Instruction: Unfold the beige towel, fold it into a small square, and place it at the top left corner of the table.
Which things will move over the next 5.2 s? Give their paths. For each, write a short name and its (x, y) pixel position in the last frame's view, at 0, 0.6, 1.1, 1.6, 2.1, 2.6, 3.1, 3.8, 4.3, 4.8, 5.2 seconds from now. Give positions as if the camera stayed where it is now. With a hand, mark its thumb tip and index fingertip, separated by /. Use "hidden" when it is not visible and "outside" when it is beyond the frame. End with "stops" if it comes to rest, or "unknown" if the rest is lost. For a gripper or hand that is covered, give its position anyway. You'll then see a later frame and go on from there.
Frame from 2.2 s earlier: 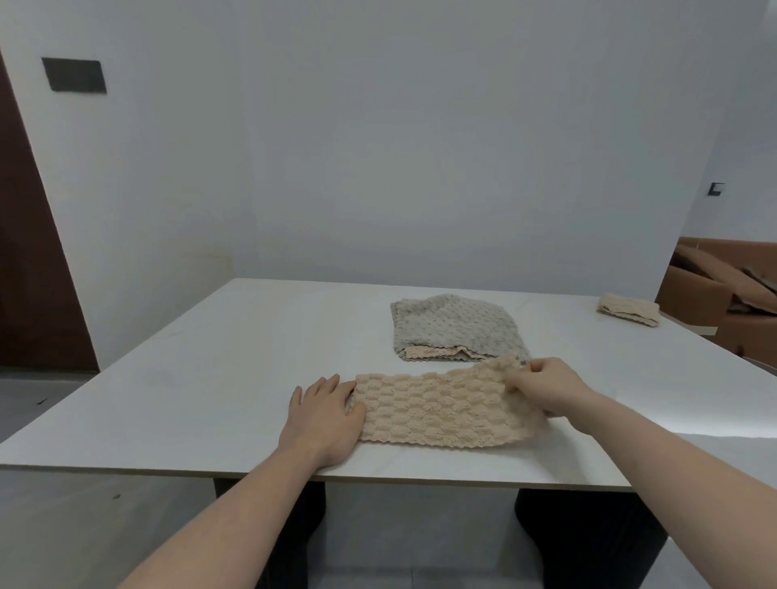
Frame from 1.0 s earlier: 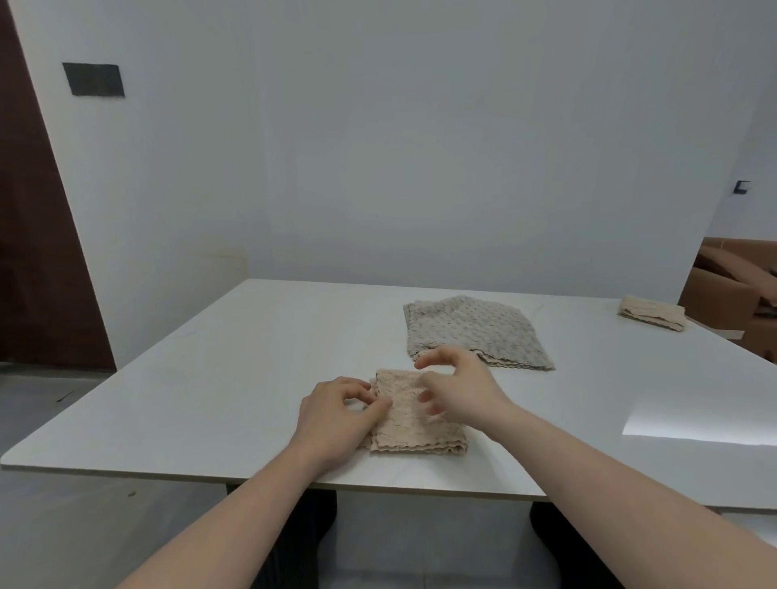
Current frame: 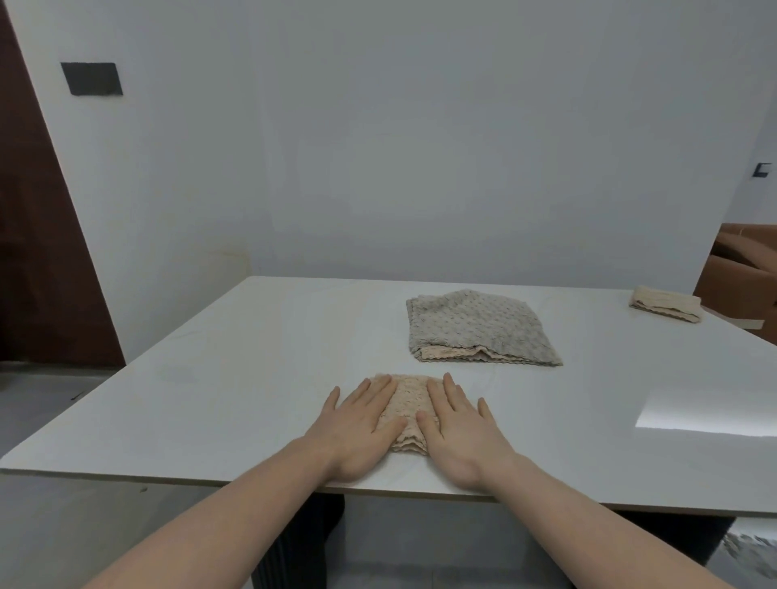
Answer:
beige textured towel: (410, 413) (415, 412) (412, 411) (412, 411) (408, 409) (421, 337) (341, 308) (257, 278) (226, 267) (189, 267) (193, 259)
left hand: (401, 417)/(394, 378) (401, 409)/(379, 373) (371, 417)/(368, 381) (384, 418)/(368, 388) (377, 421)/(367, 424) (369, 340)/(364, 323) (285, 316)/(310, 286) (213, 281)/(240, 273) (188, 269)/(215, 262) (163, 263)/(192, 260) (165, 253)/(194, 252)
right hand: (422, 410)/(433, 377) (435, 427)/(451, 390) (436, 431)/(458, 394) (440, 433)/(462, 397) (435, 431)/(456, 401) (461, 352)/(480, 351) (377, 308)/(381, 288) (277, 273)/(292, 257) (240, 261)/(258, 252) (188, 258)/(211, 248) (195, 251)/(215, 243)

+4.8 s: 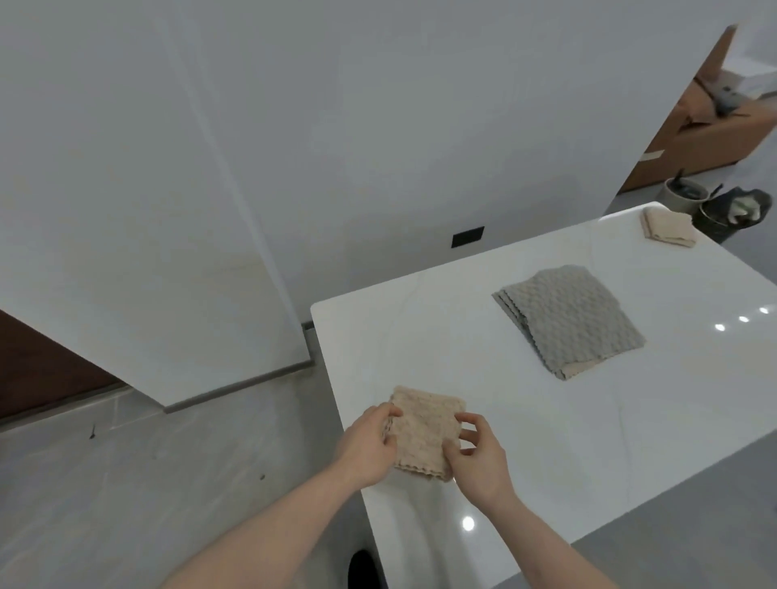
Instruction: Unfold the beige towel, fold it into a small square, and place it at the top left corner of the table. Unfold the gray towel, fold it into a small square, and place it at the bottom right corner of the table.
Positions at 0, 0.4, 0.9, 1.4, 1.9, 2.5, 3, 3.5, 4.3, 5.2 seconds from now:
beige textured towel: (426, 432) (405, 411) (408, 329) (438, 298) stops
left hand: (388, 433)/(401, 411) (368, 415)/(381, 393) (377, 326)/(391, 313) (411, 297)/(424, 282) (411, 324)/(424, 298) (379, 380)/(397, 350) (402, 469)/(415, 418) (438, 489)/(444, 429) (589, 488)/(561, 427) (640, 408)/(610, 365)
right hand: (449, 442)/(453, 417) (429, 420)/(433, 398) (426, 334)/(430, 319) (454, 301)/(461, 289) (438, 329)/(451, 302) (431, 395)/(445, 363) (483, 478)/(483, 427) (538, 496)/(541, 438) (670, 449)/(650, 398) (705, 373)/(679, 339)

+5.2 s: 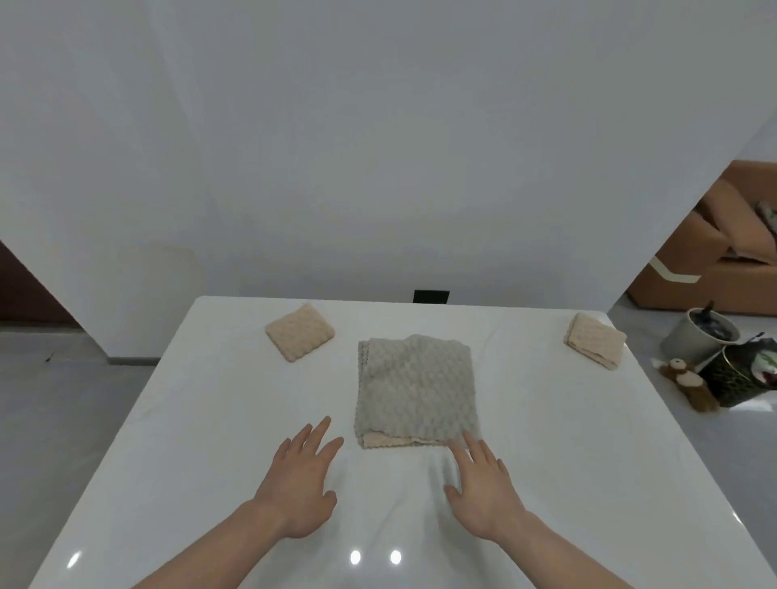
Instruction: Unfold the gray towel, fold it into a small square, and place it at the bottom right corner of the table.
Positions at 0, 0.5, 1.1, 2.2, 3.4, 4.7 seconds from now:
gray textured towel: (418, 389) (418, 389) (417, 387) (418, 387) (423, 437) (413, 518)
left hand: (333, 482)/(341, 428) (388, 432)/(386, 400) (382, 435)/(382, 412) (381, 433)/(382, 431) (372, 495)/(379, 491) (338, 510)/(332, 519)
right hand: (449, 482)/(451, 436) (443, 435)/(450, 405) (445, 441)/(445, 417) (465, 434)/(455, 425) (474, 496)/(466, 484) (480, 506)/(477, 512)

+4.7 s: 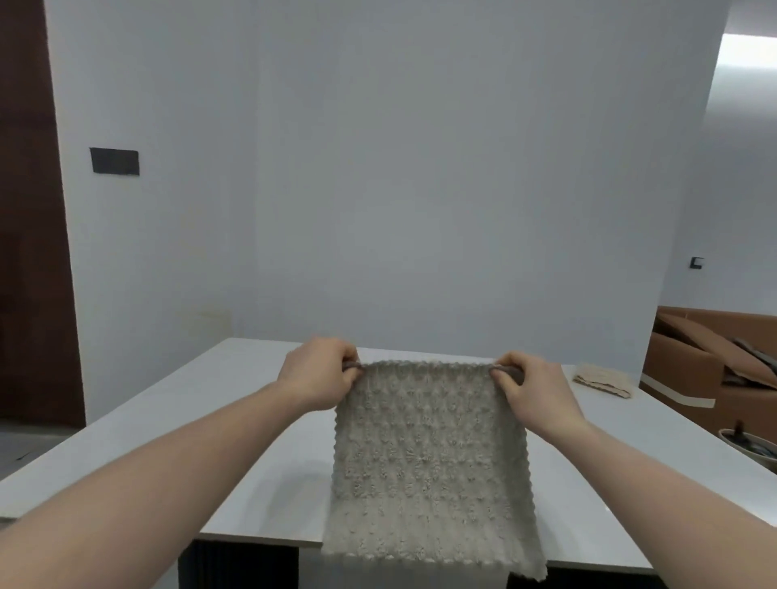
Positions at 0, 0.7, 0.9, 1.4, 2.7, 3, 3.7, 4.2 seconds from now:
gray textured towel: (431, 461) (428, 444) (428, 447) (431, 478) (434, 484) (431, 480) (428, 469) (422, 467)
left hand: (359, 362)/(352, 371) (359, 365)/(362, 379) (361, 370)/(357, 388) (360, 432)/(366, 433) (391, 455)/(385, 459) (417, 470)/(409, 441) (416, 460)/(399, 431) (357, 452)/(346, 429)
right hand: (494, 369)/(492, 376) (487, 374)/(481, 375) (492, 386)/(484, 386) (506, 454)/(499, 456) (500, 488)/(494, 496) (453, 472)/(456, 442) (449, 461)/(459, 434) (493, 454)/(504, 448)

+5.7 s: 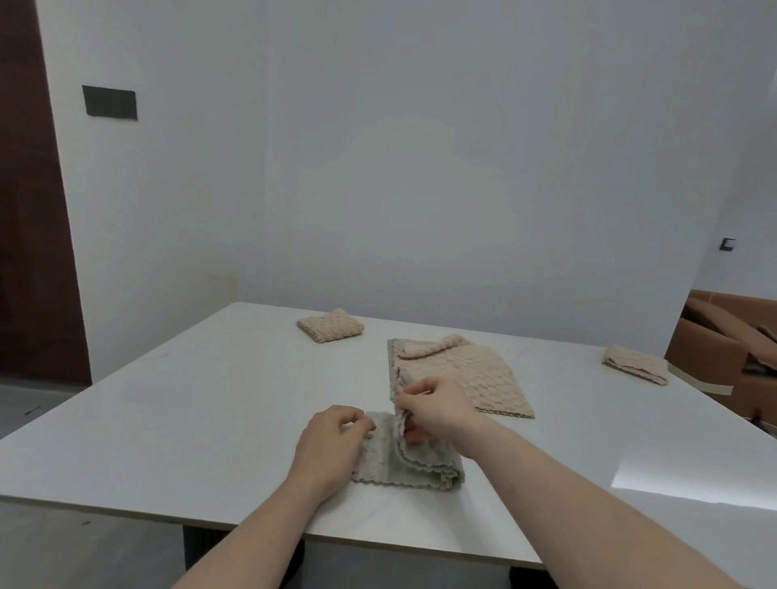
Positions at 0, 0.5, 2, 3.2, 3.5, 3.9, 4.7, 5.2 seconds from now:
gray textured towel: (407, 449) (402, 441) (412, 446) (411, 448) (413, 447) (412, 442) (486, 380) (626, 378)
left hand: (370, 416)/(374, 431) (374, 419)/(369, 443) (384, 443)/(380, 408) (374, 436)/(367, 443) (376, 442)/(373, 441) (381, 454)/(376, 440) (433, 373)/(436, 358) (586, 384)/(576, 350)
right hand: (398, 400)/(402, 397) (438, 401)/(420, 387) (430, 459)/(446, 426) (441, 447)/(451, 423) (433, 464)/(442, 424) (435, 469)/(448, 434) (526, 389)/(529, 378) (657, 383)/(633, 359)

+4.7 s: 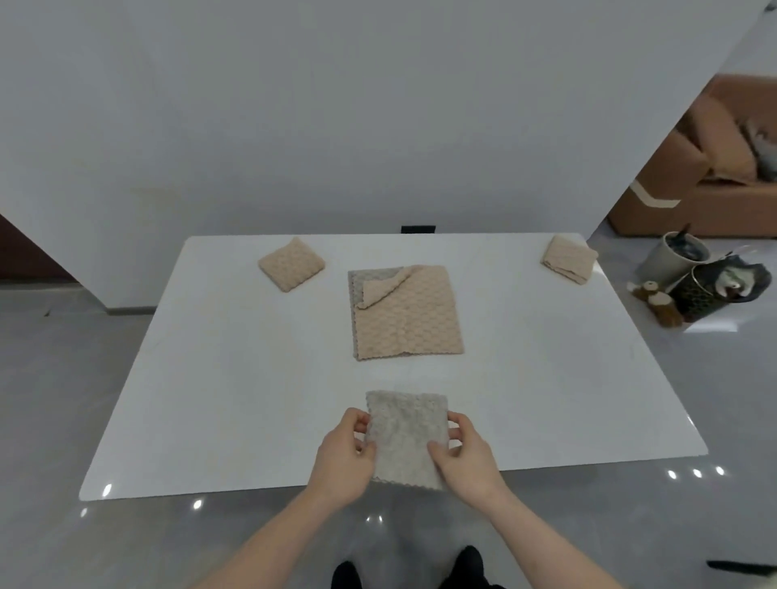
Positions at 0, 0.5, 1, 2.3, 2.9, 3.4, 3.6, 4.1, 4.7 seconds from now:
gray textured towel: (406, 438) (507, 408) (543, 399) (642, 342) (641, 337) (625, 345) (619, 349) (631, 346) (631, 346)
left hand: (371, 438)/(373, 425) (476, 417)/(478, 383) (517, 409)/(507, 375) (653, 359)/(615, 346) (639, 355)/(610, 333) (628, 368)/(594, 342) (626, 368)/(594, 344) (643, 390)/(596, 344) (625, 389)/(583, 345)
right hand: (431, 441)/(439, 415) (523, 411)/(522, 374) (562, 401)/(558, 367) (649, 343)/(629, 320) (648, 332)/(626, 307) (636, 357)/(618, 328) (635, 367)/(615, 344) (644, 359)/(620, 323) (649, 340)/(616, 310)

